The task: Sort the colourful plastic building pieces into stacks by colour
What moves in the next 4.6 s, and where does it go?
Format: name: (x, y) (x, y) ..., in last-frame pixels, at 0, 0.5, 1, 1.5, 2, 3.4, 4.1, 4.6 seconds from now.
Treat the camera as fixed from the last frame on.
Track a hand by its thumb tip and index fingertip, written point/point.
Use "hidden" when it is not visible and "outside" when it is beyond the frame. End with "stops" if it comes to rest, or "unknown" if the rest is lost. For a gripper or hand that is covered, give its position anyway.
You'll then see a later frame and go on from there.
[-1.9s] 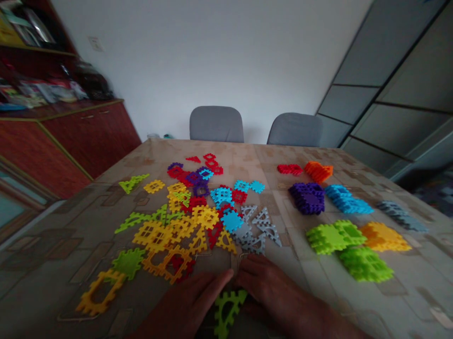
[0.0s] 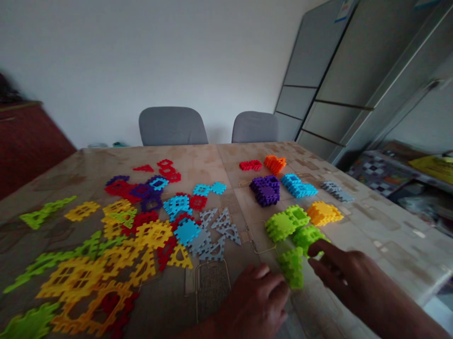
stack of green triangle pieces: (292, 266) (291, 254) (289, 252) (281, 257) stops
yellow square piece with arch opening: (106, 305) (106, 305) (106, 305) (106, 305) (106, 305) (115, 317) (144, 299) (170, 301)
left hand: (289, 319)/(286, 297) (298, 303)/(291, 282) (293, 296)/(292, 277) (263, 319)/(259, 310) unknown
right hand: (310, 259)/(306, 262) (296, 265)/(291, 260) (293, 261)/(285, 250) (287, 255)/(279, 247) (201, 270)/(185, 244) outside/(115, 330) (150, 311)/(134, 307) (180, 292)/(162, 290)

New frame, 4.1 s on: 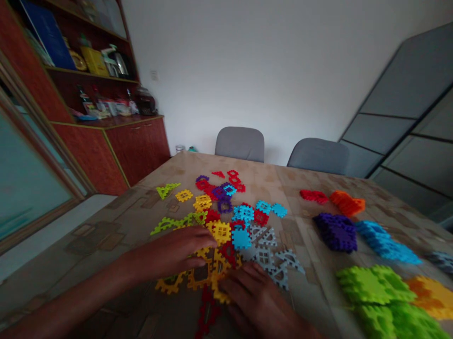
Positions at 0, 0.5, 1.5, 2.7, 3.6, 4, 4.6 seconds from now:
yellow square piece with arch opening: (224, 285) (243, 300) (247, 304) (261, 315) (262, 318) hidden hidden
yellow square piece with arch opening: (200, 273) (200, 273) (203, 272) (229, 310) (245, 293) (242, 293) (240, 304)
left hand: (205, 261)/(220, 248) (201, 276)/(222, 262) (194, 256)/(208, 249) (227, 302)/(249, 312) (198, 252)/(214, 241) (216, 263)/(233, 264) (206, 228)/(215, 225)
right hand: (228, 299)/(219, 288) (251, 297)/(237, 285) outside/(245, 288) (270, 290)/(256, 285) (255, 324)/(239, 278) (248, 324)/(233, 281) (238, 333)/(230, 279)

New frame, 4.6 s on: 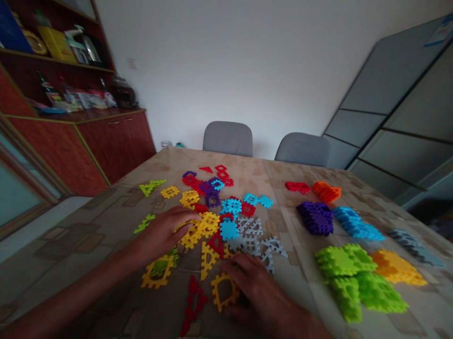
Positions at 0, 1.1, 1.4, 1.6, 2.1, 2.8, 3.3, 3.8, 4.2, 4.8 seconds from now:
yellow square piece with arch opening: hidden (253, 309) (259, 308) (264, 306) stops
yellow square piece with arch opening: (226, 291) (250, 305) (257, 305) (263, 304) stops
yellow square piece with four-pane window: hidden hidden hidden hidden (207, 230) (206, 297) (215, 311) (210, 298) (211, 302) (211, 304)
left hand: (192, 223)/(201, 220) (202, 330)/(216, 304) (197, 289)/(202, 295) (205, 253)/(214, 245) (213, 230)/(224, 225) (214, 294)/(223, 291) outside/(221, 309) (194, 310)/(215, 294) (201, 296)/(224, 278) (194, 234)/(212, 216)
right hand: (224, 318)/(217, 270) (253, 329)/(239, 297) (256, 324)/(246, 292) (258, 320)/(249, 288) (261, 321)/(250, 286) (263, 330)/(252, 287) (262, 329)/(251, 286) (263, 333)/(253, 287) (262, 333)/(253, 288) (266, 331)/(252, 288)

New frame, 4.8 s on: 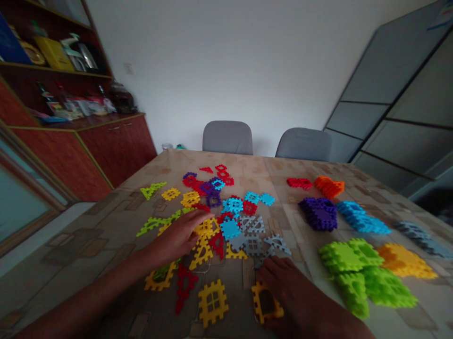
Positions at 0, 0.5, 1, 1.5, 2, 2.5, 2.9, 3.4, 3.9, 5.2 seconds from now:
yellow square piece with four-pane window: (206, 227) (212, 262) (215, 303) (216, 304) (213, 310) (212, 309) (212, 309) (212, 309) (212, 309) hidden
yellow square piece with four-pane window: (169, 234) (169, 234) (169, 234) (169, 234) (169, 234) (179, 237) (186, 240) (192, 241) (194, 240) (214, 310)
left hand: (196, 234)/(213, 216) (194, 270)/(229, 246) outside/(232, 273) (204, 324)/(235, 271) (206, 325)/(235, 276) unknown
right hand: (271, 329)/(256, 286) (276, 331)/(254, 289) (273, 331)/(252, 288) (273, 331)/(252, 289) (273, 327)/(255, 291) outside/(251, 297) (271, 336)/(251, 295) outside/(249, 295) outside/(249, 295) (271, 336)/(248, 297)

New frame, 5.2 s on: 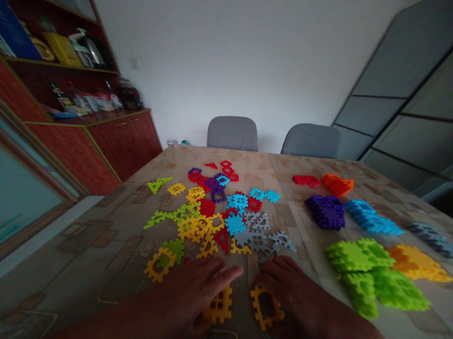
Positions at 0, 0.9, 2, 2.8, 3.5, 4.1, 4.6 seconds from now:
yellow square piece with arch opening: (161, 264) (163, 267) (258, 268) (260, 271) (265, 316) (269, 305) (267, 305)
left hand: (198, 320)/(241, 274) (156, 280)/(175, 240) (210, 307)/(231, 263) (210, 326)/(235, 282) (210, 324)/(235, 283) (211, 324)/(235, 284) (214, 331)/(235, 284)
right hand: (275, 331)/(253, 292) (268, 292)/(261, 290) (272, 277)/(250, 265) (268, 289)/(255, 267) outside/(251, 307) (277, 337)/(261, 292) (276, 338)/(258, 287)

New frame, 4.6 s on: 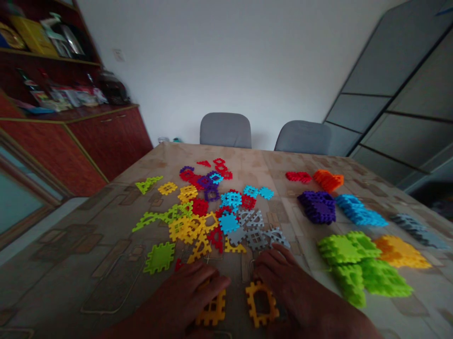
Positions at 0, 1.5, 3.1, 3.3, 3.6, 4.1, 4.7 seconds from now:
yellow square piece with arch opening: (210, 221) (242, 238) (258, 301) stops
yellow square piece with four-pane window: (180, 228) (180, 228) (176, 227) (175, 227) (175, 226) (209, 288) (212, 305)
left hand: (208, 332)/(229, 283) (237, 239)/(227, 238) (171, 236)/(182, 220) (174, 235)/(183, 220) (175, 235)/(182, 218) (191, 302)/(221, 265) outside/(229, 288)
right hand: (270, 336)/(253, 285) (258, 274)/(252, 233) (270, 322)/(250, 285) (275, 322)/(254, 288) (274, 331)/(252, 285) (271, 324)/(251, 286) (268, 327)/(250, 285)

